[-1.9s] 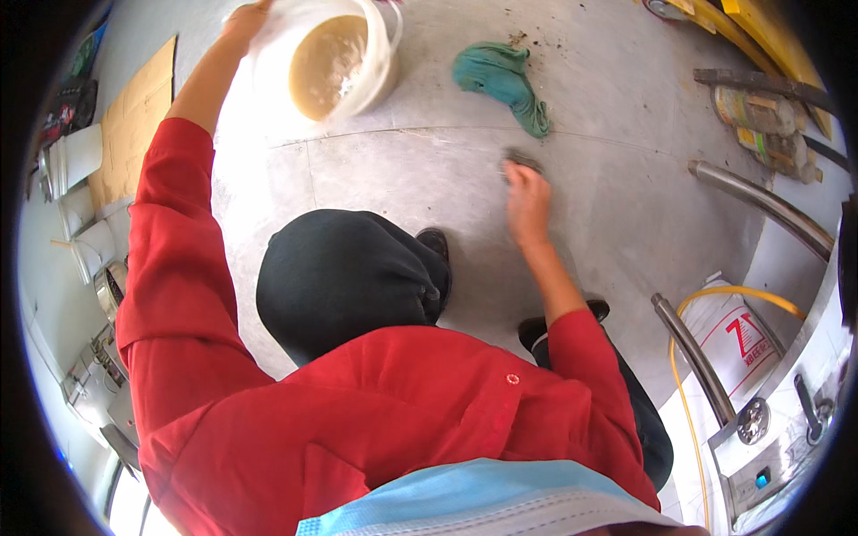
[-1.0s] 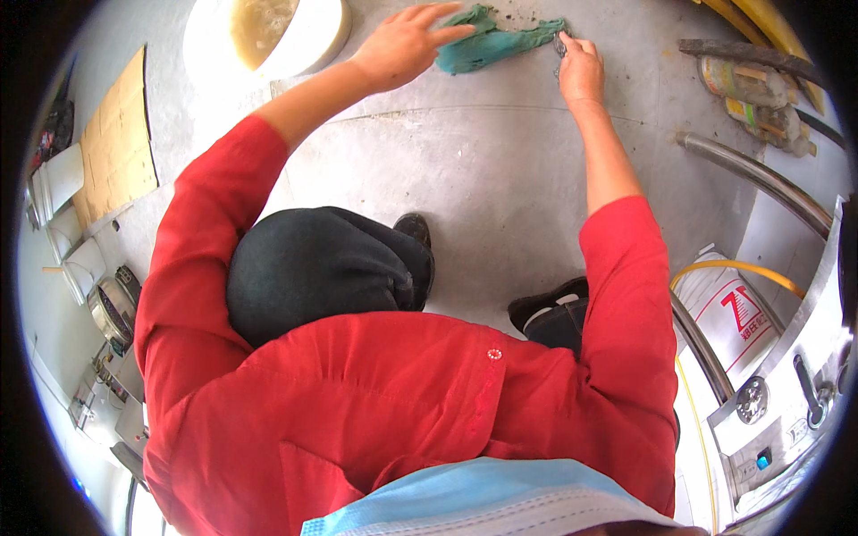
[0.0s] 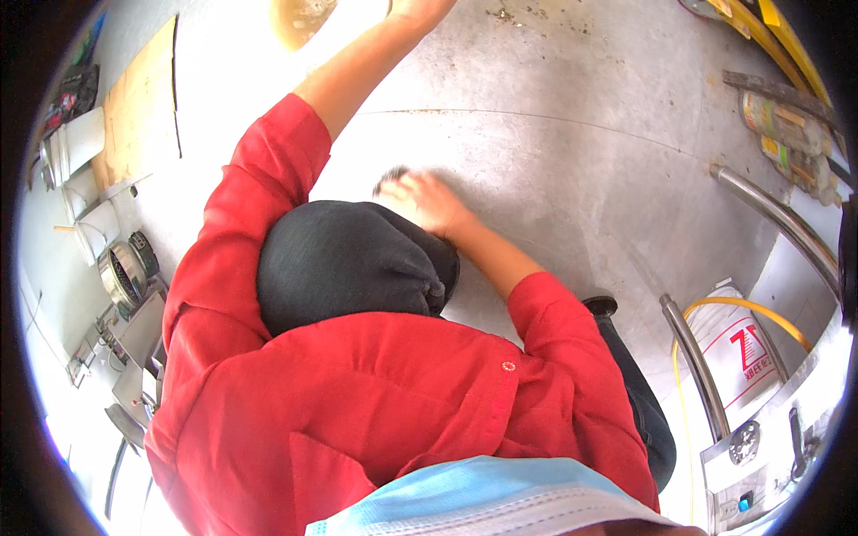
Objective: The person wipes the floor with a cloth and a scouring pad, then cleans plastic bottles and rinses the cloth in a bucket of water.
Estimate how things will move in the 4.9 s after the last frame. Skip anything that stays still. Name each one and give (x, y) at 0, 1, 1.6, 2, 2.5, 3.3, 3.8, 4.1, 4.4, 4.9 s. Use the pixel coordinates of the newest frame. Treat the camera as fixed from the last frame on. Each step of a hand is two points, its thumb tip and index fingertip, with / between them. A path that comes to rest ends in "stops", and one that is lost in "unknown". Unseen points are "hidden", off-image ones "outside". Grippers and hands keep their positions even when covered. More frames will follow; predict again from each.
green cloth: (519, 30) outside (491, 4) (495, 10) (485, 7) (476, 8) stops
steel wool scouring pad: (391, 180) (705, 191) (606, 10) (675, 283) (620, 82) (616, 134) (658, 253) (654, 158) (628, 309) (633, 166)
left hand: outside (462, 21)/outside (447, 29)/outside (449, 29)/outside (443, 21)/outside stops
right hand: (393, 205)/(380, 188) (700, 195)/(709, 186) (615, 32)/(621, 17) (684, 277)/(694, 277) (607, 100)/(618, 85) (600, 146)/(620, 135) (651, 247)/(659, 249) (658, 180)/(669, 167) (626, 309)/(628, 312) (620, 180)/(637, 164)

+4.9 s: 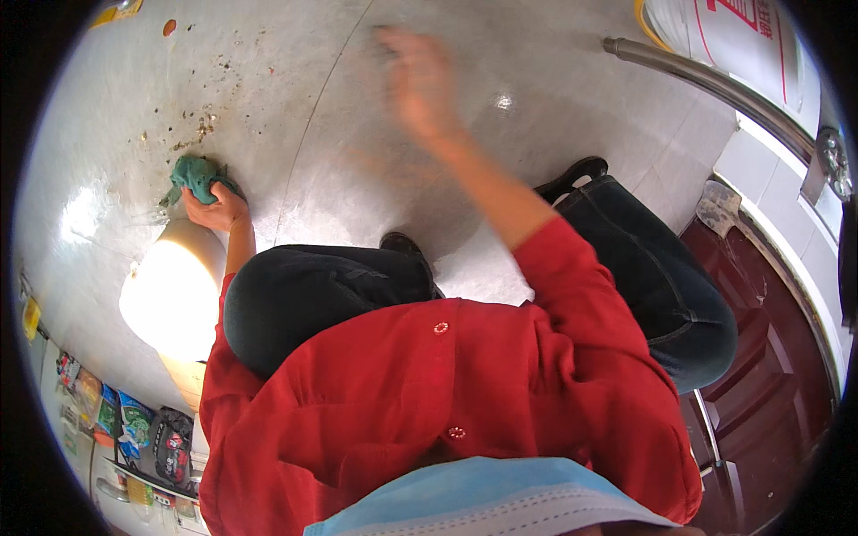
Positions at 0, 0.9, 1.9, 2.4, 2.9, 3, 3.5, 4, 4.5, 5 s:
green cloth: (196, 177) (202, 172) (206, 157) (212, 160) (206, 182) stops
steel wool scouring pad: (386, 43) outside outside outside outside outside outside outside hidden hidden
left hand: (213, 183)/(186, 186) (219, 178)/(192, 177) (228, 164)/(200, 158) (212, 165)/(199, 152) unknown
right hand: (401, 63)/(384, 40) outside outside outside (330, 13)/outside outside outside unknown

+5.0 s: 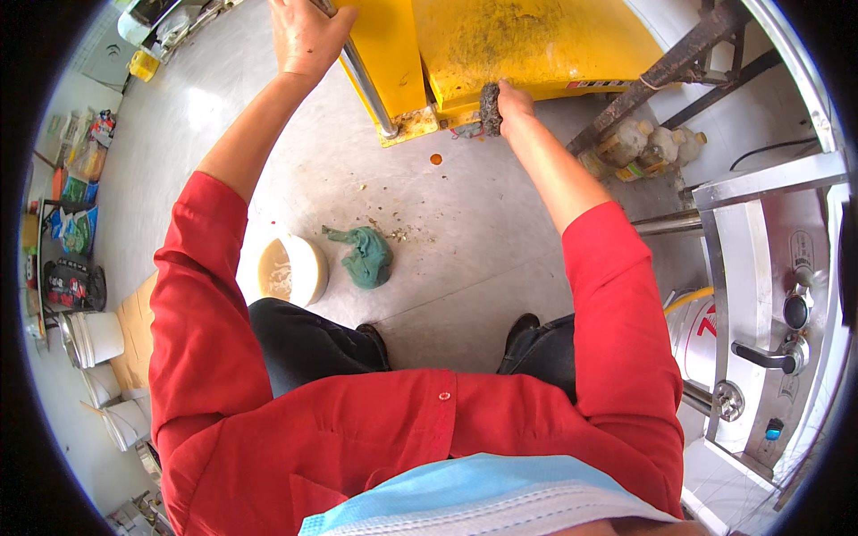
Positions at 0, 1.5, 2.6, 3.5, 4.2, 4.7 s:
steel wool scouring pad: (491, 110) (431, 124) (461, 187) (481, 201) (417, 307) (418, 191)
yellow lift table cart: (503, 48) (322, 70) (227, 130) (214, 187) (264, 117) (264, 117)
left hand: (339, 4)/outside (125, 152)/(105, 162) (298, 140)/(289, 131) (292, 135)/(287, 139) (361, 272)/(387, 261) (333, 254)/(325, 251)
right hand: (496, 78)/(494, 91) (421, 90)/(424, 93) (449, 157)/(451, 158) (465, 181)/(477, 181) (443, 318)/(421, 320) (422, 217)/(404, 208)

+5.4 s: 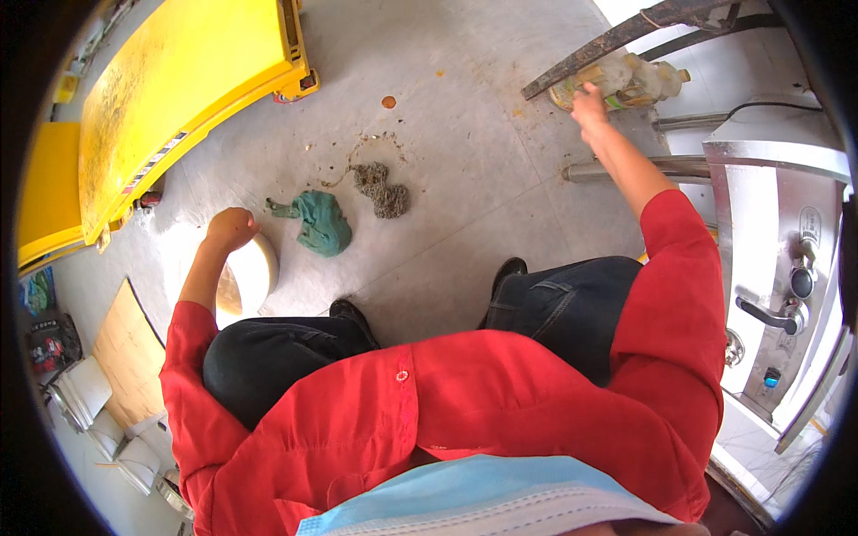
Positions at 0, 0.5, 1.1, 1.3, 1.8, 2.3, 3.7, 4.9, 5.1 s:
plastic bottle with yellow cap: (594, 82) (589, 85) (580, 107) (563, 116) (452, 117) (405, 123) stops
plastic bottle with yellow cap: (643, 86) (643, 86) (643, 86) (643, 86) (643, 86) (643, 86) (524, 129) (459, 78) (459, 78)
left hand: (254, 228)/(246, 231) (279, 195)/(280, 186) (337, 225)/(339, 212) (347, 223)/(349, 209) (338, 204)/(344, 182) (338, 193)/(351, 163) (337, 209)/(347, 184) (292, 213)/(297, 192) (274, 226)/(278, 205)
right hand: (569, 91)/(576, 83) (581, 65)/(578, 70) (591, 109)/(592, 116) (588, 130)/(588, 132) (484, 130)/(479, 132) (498, 129)/(487, 120) (540, 91)/(544, 91) (632, 69)/(629, 72) (644, 64)/(635, 63)

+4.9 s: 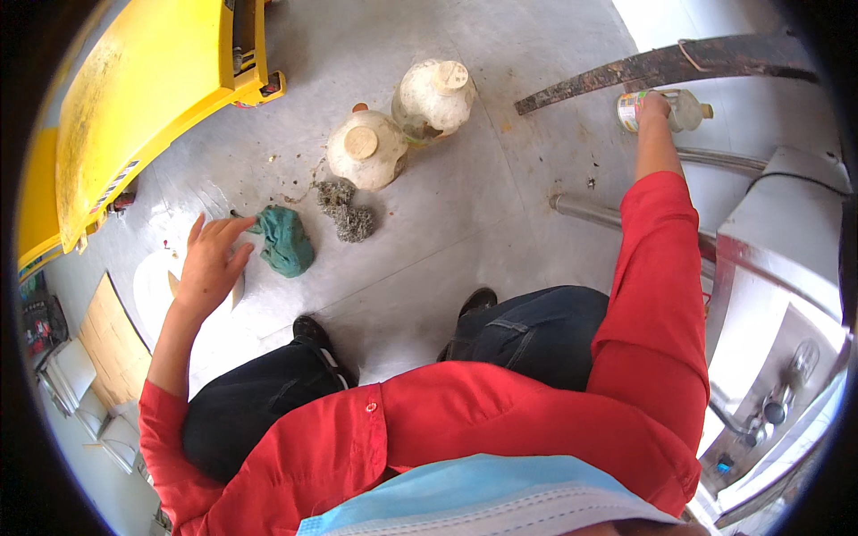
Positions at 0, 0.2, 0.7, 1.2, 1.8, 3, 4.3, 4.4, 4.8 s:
white plastic bucket: (188, 284) (188, 284) (188, 284) (188, 284) (188, 284) (188, 284) (191, 262) (196, 247) (203, 236)
green cloth: (284, 240) (284, 240) (284, 240) (284, 240) (284, 240) (284, 240) (281, 240) (290, 243) (266, 260)
plastic bottle with yellow cap: (664, 111) (667, 116) (655, 107) (596, 122) (485, 178) (454, 210) stops
left hand: (247, 246)/(252, 222) (231, 256)/(235, 233) (238, 251)/(245, 227) (272, 250)/(284, 221) (266, 256)/(276, 228) (168, 216)/(160, 195) (199, 302)/(200, 290) (201, 290)/(203, 278) (206, 282)/(209, 273)
right hand: (651, 90)/(647, 92) (665, 87)/(655, 83) (666, 91)/(658, 91) (613, 98)/(610, 109) (497, 175)/(493, 180) (505, 224)/(516, 209) (314, 261)/(294, 250) (326, 261)/(308, 255) (268, 223)/(264, 215)

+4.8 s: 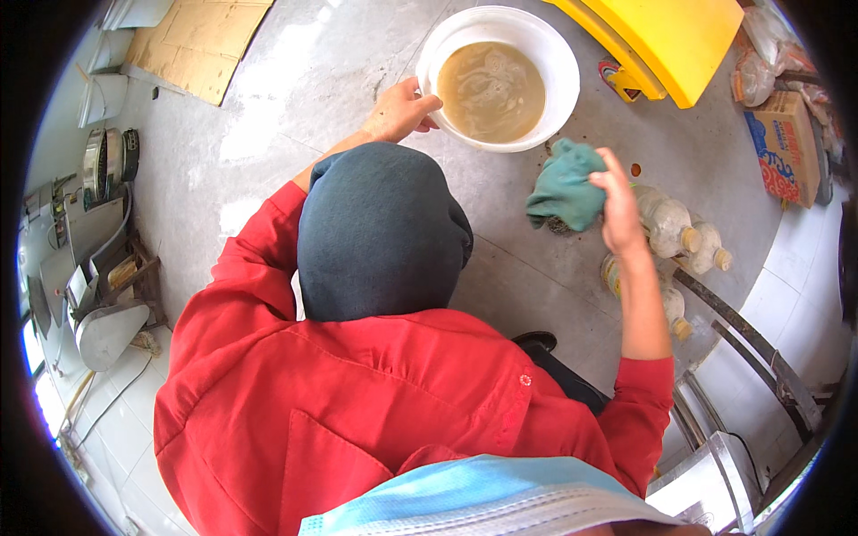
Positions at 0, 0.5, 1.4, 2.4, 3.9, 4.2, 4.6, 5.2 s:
white plastic bucket: (497, 80) (532, 115) stops
green cloth: (566, 186) (528, 101) (538, 132) hidden (531, 125) (483, 109) (494, 23) (517, 89)
left hand: (439, 100)/(435, 95) (471, 112)/(462, 106) (526, 116)/(534, 112) (492, 111)/(513, 110) (483, 117)/(486, 110) (516, 102)/(514, 99) outside (530, 85)/(531, 73)
right hand: (595, 174)/(583, 158) (572, 105)/(562, 89) (568, 101)/(563, 97) (539, 126)/(543, 111) (509, 125)/(505, 114) (508, 125)/(545, 101) (511, 105)/(512, 95) (502, 130)/(509, 120)

